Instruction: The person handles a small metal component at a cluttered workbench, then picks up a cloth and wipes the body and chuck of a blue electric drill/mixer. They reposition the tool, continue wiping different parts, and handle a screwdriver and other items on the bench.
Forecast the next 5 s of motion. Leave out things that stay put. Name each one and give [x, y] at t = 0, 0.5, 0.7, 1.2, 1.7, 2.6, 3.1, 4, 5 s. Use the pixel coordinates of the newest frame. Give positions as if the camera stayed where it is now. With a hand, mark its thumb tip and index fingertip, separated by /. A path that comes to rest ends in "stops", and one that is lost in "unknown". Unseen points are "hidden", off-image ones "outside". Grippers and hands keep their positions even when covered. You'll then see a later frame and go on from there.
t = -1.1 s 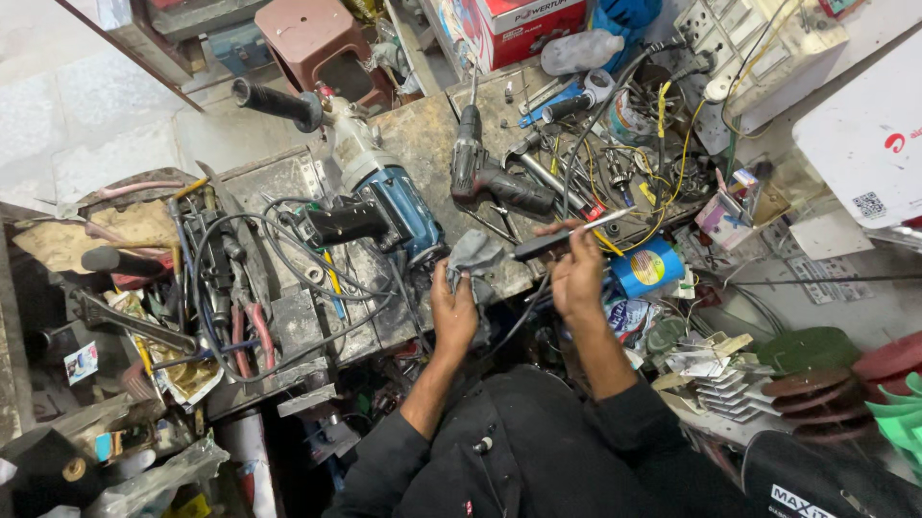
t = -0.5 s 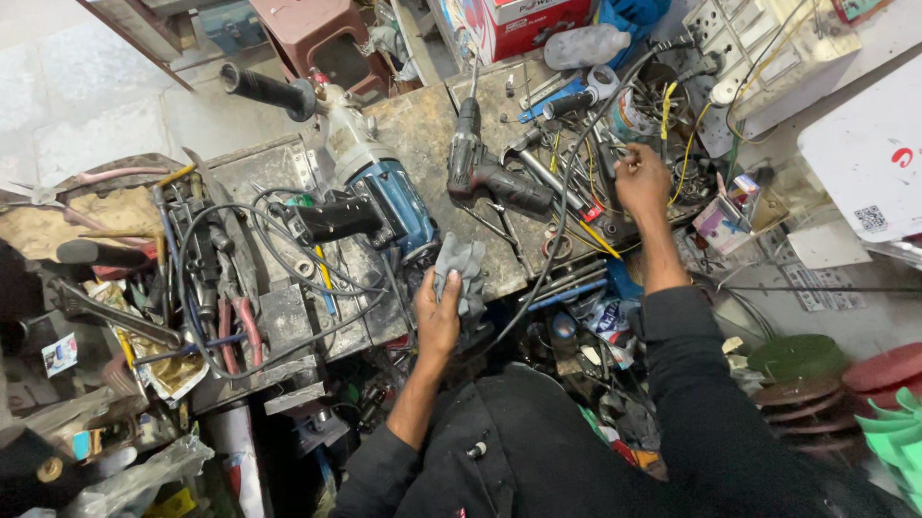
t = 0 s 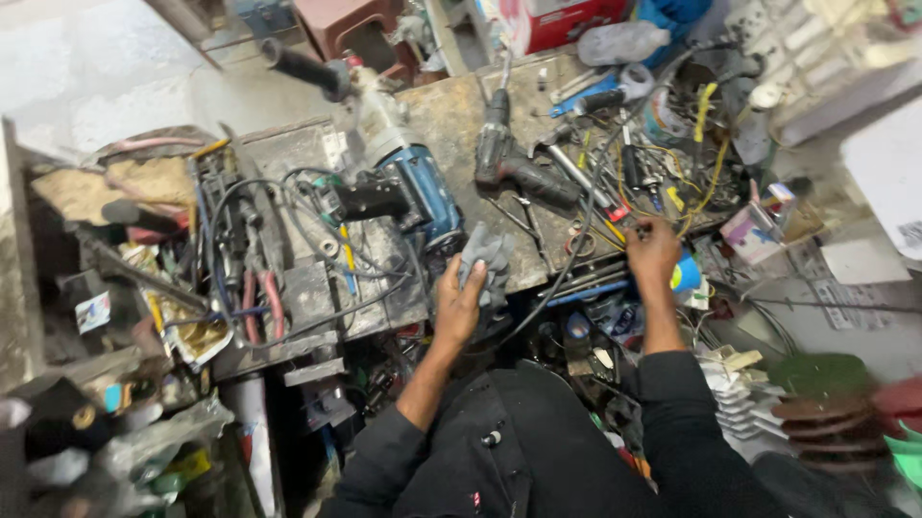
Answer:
grey cloth: [487, 259] [475, 265] [485, 271] [474, 264] [465, 222] [438, 215] [457, 210] [450, 210] [438, 216]
left hand: [482, 264]/[486, 255] [476, 283]/[473, 273] [481, 283]/[457, 272] [472, 271]/[473, 264] [462, 237]/[463, 229] [446, 248]/[434, 222] [456, 248]/[455, 218] stops
right hand: [623, 221]/[640, 213] [481, 246]/[476, 236] [343, 414]/[315, 372] [603, 210]/[606, 199] [629, 209]/[632, 203] [473, 240]/[468, 229] [632, 131]/[636, 123] [581, 131]/[590, 112] [446, 211]/[440, 201]

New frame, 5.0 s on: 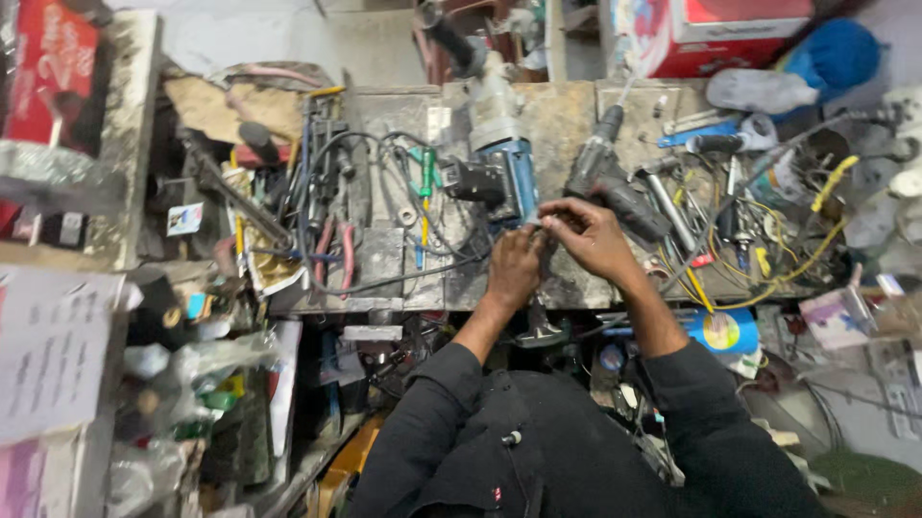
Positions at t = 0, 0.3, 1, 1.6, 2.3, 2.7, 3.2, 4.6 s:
grey cloth: [534, 224] [551, 221] stops
right hand: [548, 223]/[543, 211] [710, 170]/[716, 162] [722, 169]/[723, 157] [689, 166]/[688, 141] [701, 182]/[716, 165] [713, 187]/[716, 171] [681, 197]/[683, 185] [693, 148]/[697, 138]

